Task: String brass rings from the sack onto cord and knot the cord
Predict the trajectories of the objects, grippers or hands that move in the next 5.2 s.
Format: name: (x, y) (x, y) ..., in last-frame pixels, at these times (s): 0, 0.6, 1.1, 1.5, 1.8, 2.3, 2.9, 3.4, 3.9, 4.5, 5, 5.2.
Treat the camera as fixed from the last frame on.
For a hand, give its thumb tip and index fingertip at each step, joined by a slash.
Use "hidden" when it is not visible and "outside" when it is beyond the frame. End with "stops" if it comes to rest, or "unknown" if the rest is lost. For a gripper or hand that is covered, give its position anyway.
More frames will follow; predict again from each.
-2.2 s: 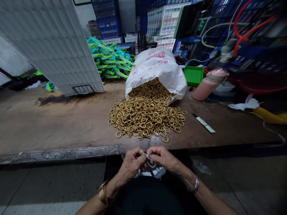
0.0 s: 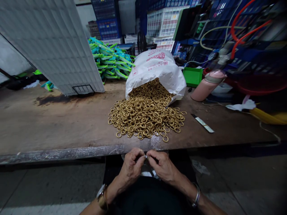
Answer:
short white cord: (146, 157) (148, 163) (147, 164) (148, 165) (148, 166) (145, 163) (143, 160) (141, 159) (140, 163) (141, 165) stops
left hand: (144, 157)/(144, 162) (147, 161)/(145, 166) (146, 160)/(143, 164) (147, 160)/(143, 165) (148, 162)/(144, 167) (143, 157)/(141, 160) (140, 157)/(137, 155) (139, 158)/(140, 162) (137, 160)/(139, 164) (138, 163)/(140, 168) (138, 160)/(140, 157) (139, 161)/(143, 160)
right hand: (149, 157)/(149, 163) (149, 160)/(149, 167) (147, 159)/(150, 169) (147, 161)/(148, 169) (147, 163)/(148, 169) (146, 159)/(146, 164) (143, 158)/(144, 158) (142, 160)/(142, 159) (140, 162)/(141, 161) (141, 164)/(142, 164) (140, 163)/(143, 161) (141, 163)/(145, 160)

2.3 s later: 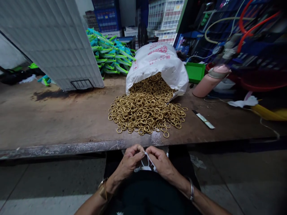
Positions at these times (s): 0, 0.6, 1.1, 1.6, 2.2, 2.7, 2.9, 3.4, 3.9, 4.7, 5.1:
short white cord: (147, 158) (144, 155) (142, 154) (142, 158) (142, 160) (142, 158) (142, 160) (141, 160) (141, 160) (142, 166) (140, 168)
left hand: (145, 152)/(142, 155) (141, 152)/(138, 150) (140, 153)/(141, 157) (138, 155)/(140, 159) (139, 158)/(141, 163) (139, 155)/(141, 152) (140, 156)/(144, 155) (141, 155)/(142, 156) (142, 156)/(141, 159) (143, 162)/(141, 163) (144, 162)/(142, 163)
right hand: (147, 154)/(148, 159) (144, 153)/(145, 153) (143, 155)/(143, 154) (141, 157)/(142, 156) (142, 159)/(143, 159) (142, 158)/(144, 156) (142, 158)/(145, 155) (142, 156)/(146, 154) (140, 156)/(144, 156) (142, 160)/(143, 160) (143, 161)/(145, 162)

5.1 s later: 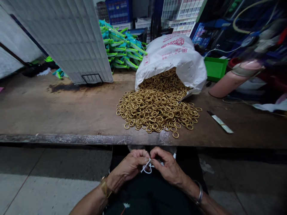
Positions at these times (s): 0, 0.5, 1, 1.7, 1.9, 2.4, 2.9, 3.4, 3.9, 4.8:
short white cord: (148, 165) (148, 165) (151, 164) (149, 160) (148, 158) (148, 157) (149, 160) (148, 162) (148, 162) (147, 157)
left hand: (152, 161)/(149, 161) (152, 158)/(149, 160) (151, 157)/(148, 159) (147, 155)/(148, 158) (145, 154)/(147, 154) (145, 156)/(147, 158) (144, 157)/(147, 160) (143, 158)/(145, 162) (143, 156)/(145, 161) (144, 154)/(145, 157)
right hand: (151, 159)/(152, 160) (154, 160)/(152, 164) (154, 159)/(151, 162) (149, 156)/(148, 160) (149, 155)/(149, 161) (150, 155)/(150, 161) (149, 157)/(150, 165) (148, 160)/(150, 167) (147, 157)/(149, 164) (151, 156)/(147, 154)

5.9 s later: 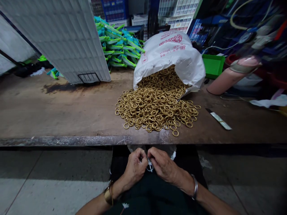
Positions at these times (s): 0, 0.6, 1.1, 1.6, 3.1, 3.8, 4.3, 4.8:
short white cord: (150, 165) (148, 163) (148, 158) (148, 165) (149, 163) (149, 164) (148, 166) (146, 164)
right hand: (153, 159)/(149, 161) (150, 159)/(149, 159) (150, 159)/(149, 158) (154, 162)/(150, 161) (147, 157)/(147, 154) (148, 157)/(147, 154) (149, 159)/(148, 157) (150, 160)/(148, 159)

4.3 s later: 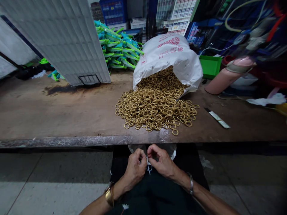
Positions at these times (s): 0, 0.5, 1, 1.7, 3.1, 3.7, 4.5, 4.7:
short white cord: (148, 164) (147, 163) (147, 164) (148, 166) (147, 164) (145, 157) (146, 153) (146, 153)
left hand: (144, 157)/(145, 160) (143, 154)/(144, 158) (144, 156)/(144, 160) (145, 156)/(144, 161) (145, 153)/(145, 158) (143, 151)/(143, 155) stops
right hand: (150, 158)/(149, 156) (151, 159)/(149, 157) (150, 158)/(148, 157) (152, 161)/(147, 163) (150, 159)/(148, 161) (145, 154)/(145, 154) (149, 152)/(146, 155) (152, 151)/(149, 148)

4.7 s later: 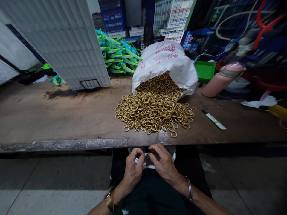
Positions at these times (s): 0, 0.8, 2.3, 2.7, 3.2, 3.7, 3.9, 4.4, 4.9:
short white cord: (146, 155) (146, 154) (148, 160) (147, 163) (147, 165) (149, 164) stops
right hand: (151, 153)/(148, 150) (149, 154)/(146, 157) (149, 155)/(147, 155) (150, 157)/(146, 159) (150, 158)/(146, 161) (151, 158)/(147, 159) stops

